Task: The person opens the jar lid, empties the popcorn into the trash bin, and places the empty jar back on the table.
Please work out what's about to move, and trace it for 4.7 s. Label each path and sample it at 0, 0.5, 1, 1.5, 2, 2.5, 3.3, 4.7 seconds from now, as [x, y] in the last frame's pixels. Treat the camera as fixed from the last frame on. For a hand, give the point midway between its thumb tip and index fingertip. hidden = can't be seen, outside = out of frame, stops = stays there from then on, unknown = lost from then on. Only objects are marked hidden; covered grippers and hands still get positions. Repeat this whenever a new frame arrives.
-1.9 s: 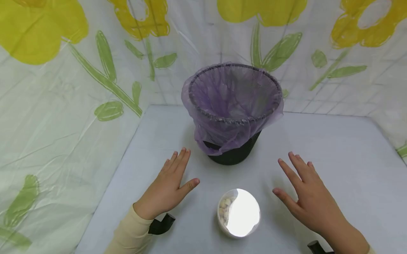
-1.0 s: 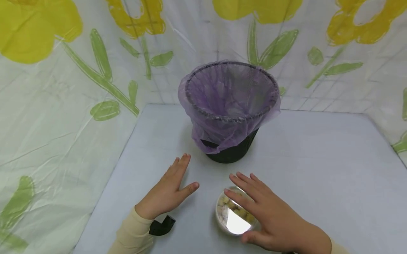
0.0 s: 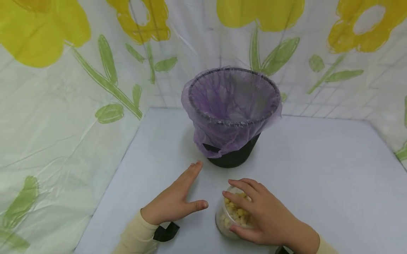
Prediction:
clear plastic jar: [233, 214] [230, 199] [230, 197] [229, 197] [227, 204] [225, 223] [233, 194] [229, 209]
clear round jar lid: [241, 205] [247, 189] [247, 187] [245, 186] [245, 193] [245, 206] [249, 182] [245, 195]
yellow popcorn: [235, 212] [229, 200] [227, 200] [225, 199] [224, 204] [222, 224] [229, 198] [226, 210]
left hand: [202, 182] [222, 198] [231, 197] [231, 196] [230, 199] [227, 202] [230, 192] [230, 198]
right hand: [223, 211] [235, 183] [236, 178] [234, 180] [231, 185] [233, 207] [237, 174] [228, 188]

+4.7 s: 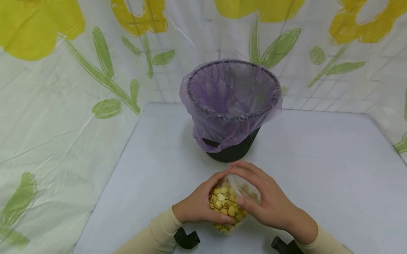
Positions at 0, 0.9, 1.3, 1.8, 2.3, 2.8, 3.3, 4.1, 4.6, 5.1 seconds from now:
clear plastic jar: [229, 204] [232, 212] [232, 195] [228, 190] [233, 198] [233, 216] [234, 219] [231, 185] [232, 197] [238, 215]
clear round jar lid: [245, 190] [248, 197] [249, 187] [245, 182] [249, 187] [251, 194] [254, 196] [248, 177] [248, 189] [256, 196]
yellow popcorn: [226, 205] [229, 214] [229, 198] [227, 192] [230, 200] [231, 219] [232, 222] [230, 187] [230, 199] [237, 218]
left hand: [230, 193] [232, 200] [235, 197] [233, 192] [235, 194] [235, 198] [235, 200] [234, 188] [238, 196] [237, 203]
right hand: [228, 184] [233, 198] [236, 174] [232, 173] [232, 183] [238, 193] [239, 198] [237, 165] [230, 187] [240, 201]

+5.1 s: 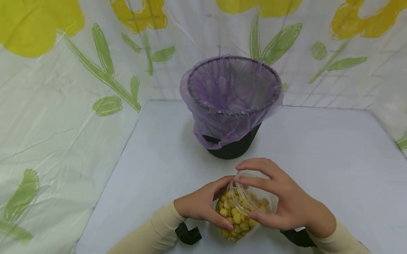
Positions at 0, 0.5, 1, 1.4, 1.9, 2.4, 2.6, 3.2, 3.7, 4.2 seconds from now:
clear plastic jar: [238, 212] [237, 200] [235, 199] [235, 195] [231, 193] [230, 194] [229, 193] [224, 190] [221, 189] [206, 184]
clear round jar lid: [256, 192] [274, 176] [290, 174] [303, 176] [308, 180] [307, 183] [307, 183] [303, 186] stops
yellow popcorn: [237, 214] [236, 202] [234, 201] [233, 198] [231, 195] [229, 196] [227, 195] [223, 193] [220, 192] [205, 188]
left hand: [237, 200] [233, 193] [229, 189] [227, 187] [223, 183] [222, 184] unknown
right hand: [240, 197] [259, 172] [277, 168] [288, 167] [298, 169] [291, 176] [291, 175] [299, 113] [281, 91] [273, 94]

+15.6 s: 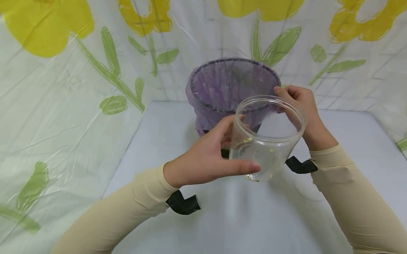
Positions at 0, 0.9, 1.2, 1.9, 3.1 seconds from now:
clear plastic jar: [265, 139] [248, 157] [246, 159] [242, 168] [236, 181]
left hand: [249, 141] [239, 158] [236, 160] [235, 167] [228, 183]

